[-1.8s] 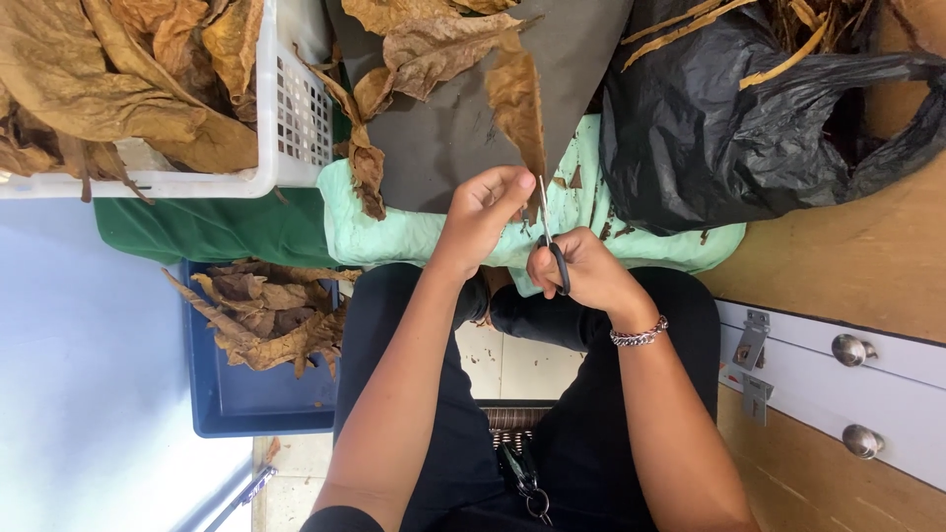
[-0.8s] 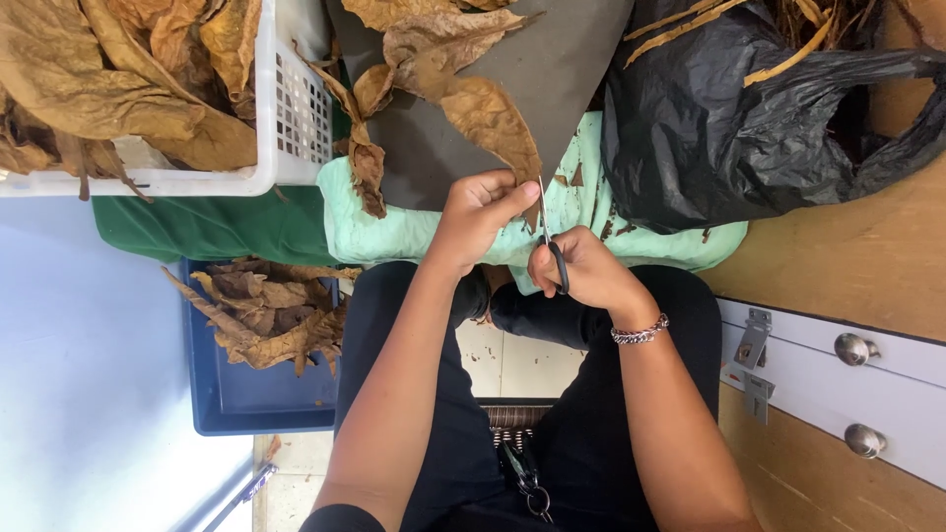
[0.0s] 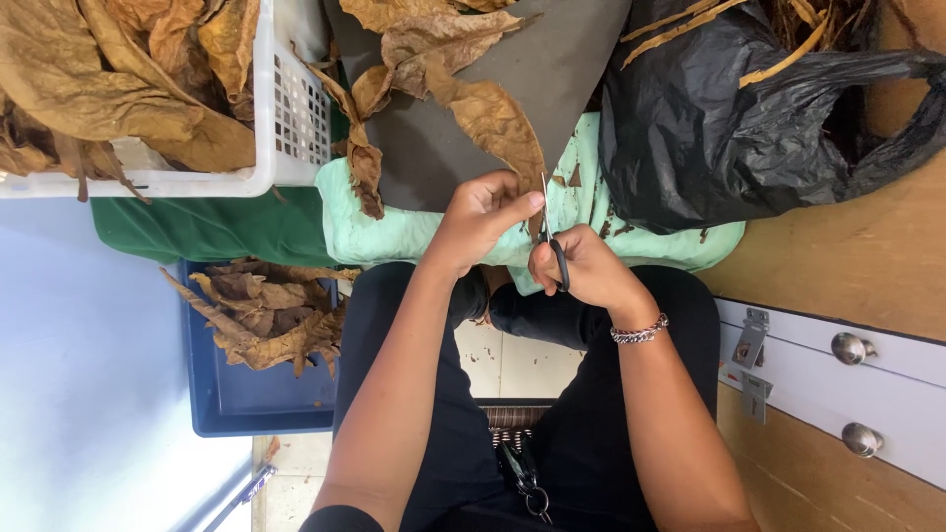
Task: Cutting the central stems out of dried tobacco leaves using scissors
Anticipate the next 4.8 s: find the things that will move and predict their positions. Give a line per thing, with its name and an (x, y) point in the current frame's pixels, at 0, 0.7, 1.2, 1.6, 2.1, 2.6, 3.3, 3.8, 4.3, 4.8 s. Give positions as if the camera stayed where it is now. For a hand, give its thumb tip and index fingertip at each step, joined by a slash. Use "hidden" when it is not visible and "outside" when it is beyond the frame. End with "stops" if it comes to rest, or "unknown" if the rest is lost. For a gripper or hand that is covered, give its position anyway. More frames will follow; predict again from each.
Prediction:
narrow dried tobacco leaf: (500, 129) (496, 135) (500, 138) (502, 140) (509, 142) (513, 143) (513, 149) (519, 150) stops
left hand: (539, 192)/(526, 208) (525, 179)/(520, 203) (533, 185)/(524, 209) (532, 189)/(524, 210) (532, 180)/(511, 210) (534, 183)/(506, 217) (537, 173)/(504, 213) (543, 180)/(515, 217) (553, 190)/(515, 219) (544, 185)/(526, 213)

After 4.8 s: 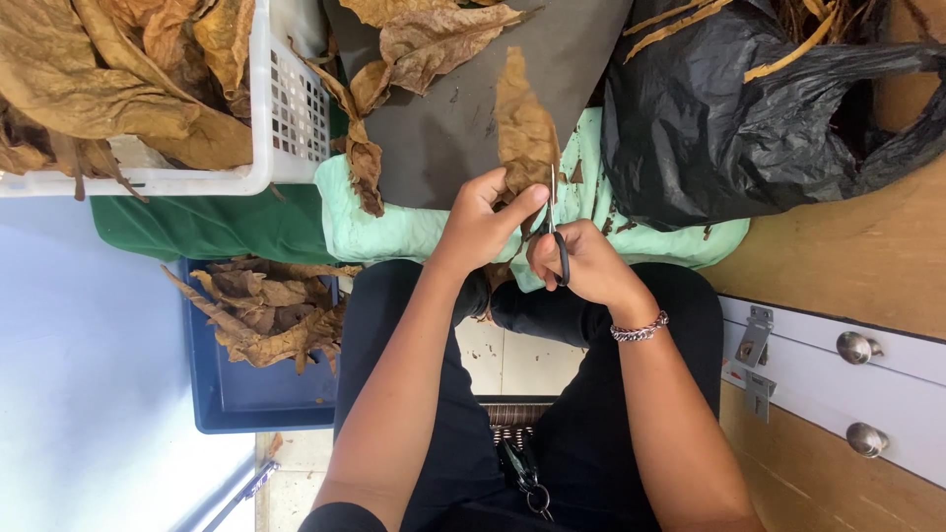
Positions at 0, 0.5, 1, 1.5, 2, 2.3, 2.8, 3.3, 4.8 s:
narrow dried tobacco leaf: (526, 148) (520, 155) (521, 159) (520, 163) (517, 169) (522, 174) (521, 194) (523, 201) (528, 212)
left hand: (545, 182)/(526, 210) (535, 172)/(527, 195) (539, 181)/(523, 212) (532, 172)/(527, 192) (532, 176)/(533, 198) (539, 185)/(529, 210) (528, 176)/(515, 207) (534, 173)/(497, 211) (533, 176)/(538, 169)

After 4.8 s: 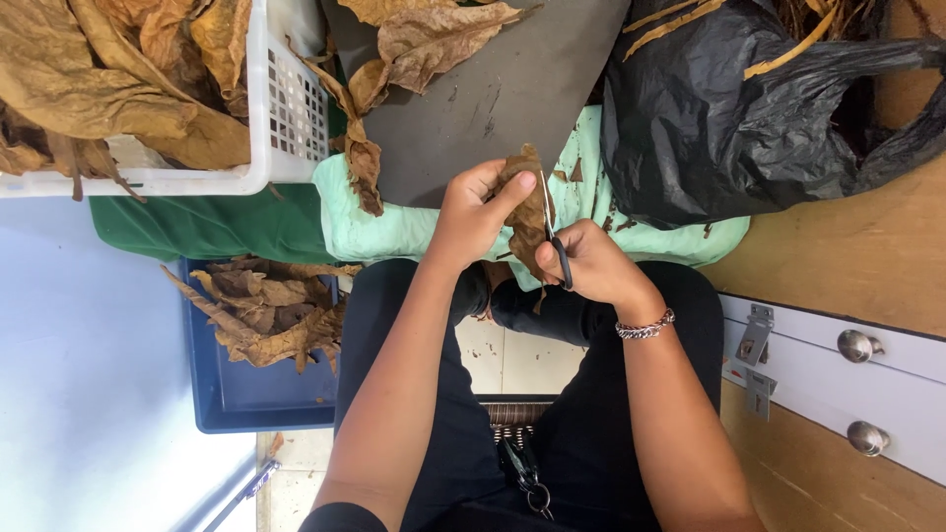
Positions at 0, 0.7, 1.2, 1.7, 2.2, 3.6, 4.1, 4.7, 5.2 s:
left hand: (532, 175)/(536, 167) (535, 182)/(540, 179) (532, 177)/(536, 179) (532, 176)/(538, 179) (538, 182)/(542, 181) (539, 189)/(539, 209) (544, 195)/(534, 217) (538, 180)/(537, 191) (542, 184)/(543, 196)

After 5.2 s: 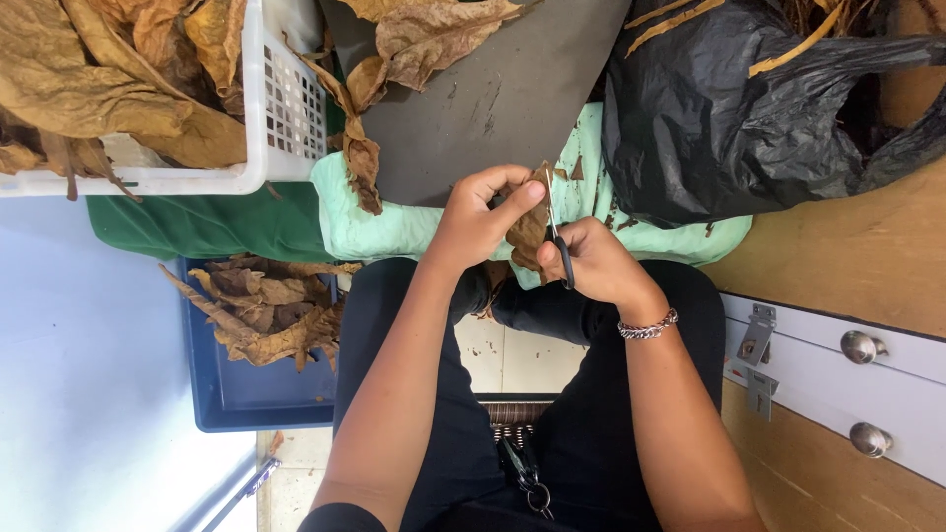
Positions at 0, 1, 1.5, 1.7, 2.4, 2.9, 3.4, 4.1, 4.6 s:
black-handled scissors: (556, 232) (577, 216) (626, 196) (635, 194) (576, 219) (497, 290) (493, 295) (480, 285) (525, 251)
narrow dried tobacco leaf: (528, 229) (530, 235) (531, 259) (535, 267) (128, 337) hidden hidden hidden hidden
left hand: (542, 183)/(544, 195) (545, 195)/(544, 201) (556, 224)/(556, 230) (555, 228)/(554, 232) (68, 334)/(87, 351) (452, 357)/(425, 291) (504, 295)/(497, 269) (472, 277)/(482, 270) (195, 136)/(187, 125)
right hand: (528, 247)/(554, 284) (546, 224)/(565, 267) (564, 204)/(555, 220) (580, 198)/(567, 211) (526, 237)/(545, 266) (464, 316)/(504, 333) (480, 310)/(485, 328) (506, 321)/(490, 291) (515, 290)/(515, 268)

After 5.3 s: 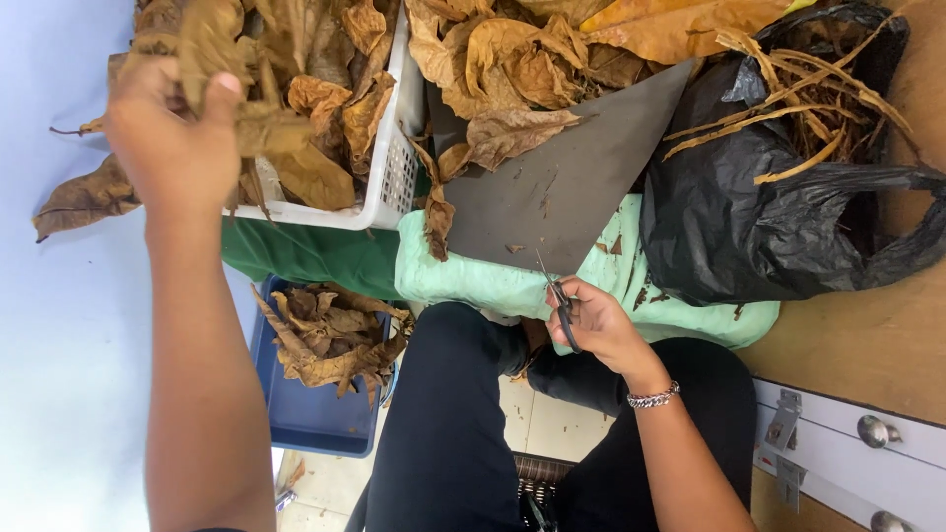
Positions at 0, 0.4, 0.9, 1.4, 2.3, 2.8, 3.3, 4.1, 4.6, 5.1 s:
black-handled scissors: (559, 299) (575, 305) (602, 297) (595, 286) (615, 266) (636, 270) (616, 273) (608, 276) (633, 281) (643, 280)
broad dried tobacco leaf: (229, 89) (233, 30) (558, 285) (560, 297) (564, 278) (573, 280) (555, 320) (561, 344) (570, 340) (574, 346)
left hand: (224, 82)/(212, 100) (147, 3)/outside (534, 258)/(546, 235) (519, 252)/(524, 229) (557, 280)/(559, 282) (550, 279)/(540, 261) (536, 273)/(553, 262) (568, 302)/(524, 325) (587, 351)/(571, 330) (590, 355)/(571, 354)
right hand: (551, 325)/(554, 310) (566, 333)/(566, 300) (569, 327)/(584, 271) (556, 294)/(590, 268) (567, 276)/(624, 261) (606, 268)/(642, 259) (575, 289)/(611, 272) (565, 285)/(604, 274) (585, 273)/(634, 269) (601, 266)/(650, 268)

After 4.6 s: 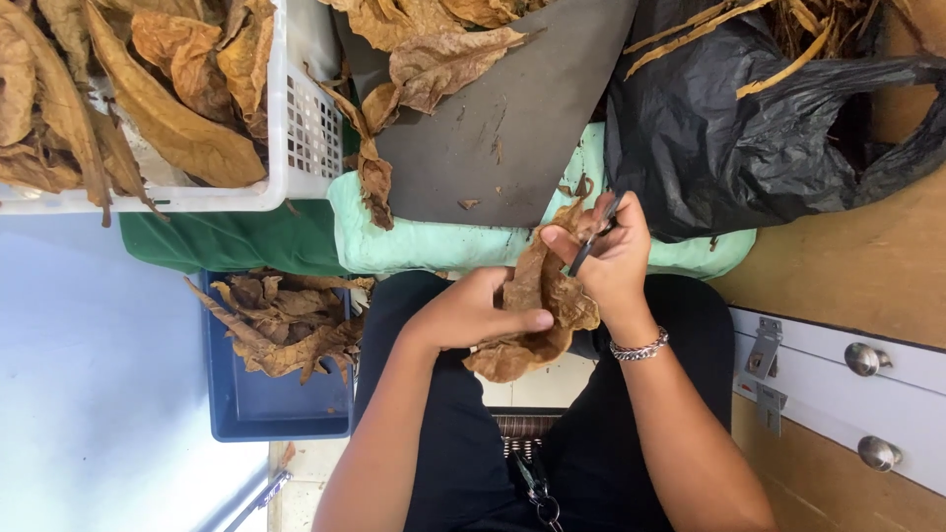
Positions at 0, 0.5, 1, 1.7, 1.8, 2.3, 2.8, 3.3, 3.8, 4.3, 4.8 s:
black-handled scissors: (599, 231) (610, 228) (638, 218) (668, 206) (658, 208) (654, 205) (651, 209) (600, 232) (593, 225) (579, 242) (595, 234)
broad dried tobacco leaf: (537, 303) (540, 311) (550, 285) (533, 258) (518, 256) (484, 235) (459, 233) (453, 121) (598, 87) (466, 89) (395, 142)
left hand: (556, 315)/(538, 289) (558, 324)/(539, 321) (536, 304)/(536, 313) (489, 286)/(485, 274) (463, 272)/(455, 267) (415, 226)/(414, 241) (376, 207)/(381, 204) (495, 239)/(484, 218) (548, 237)/(545, 234) (518, 218)/(517, 214) (545, 231)/(538, 225)
right hand: (545, 227)/(599, 216) (562, 217)/(616, 213) (582, 201)/(635, 200) (606, 185)/(655, 194) (603, 199)/(652, 193) (595, 204)/(623, 206) (591, 219)/(611, 220) (547, 226)/(592, 224) (549, 222)/(595, 218) (530, 245)/(563, 227) (541, 244)/(584, 220)

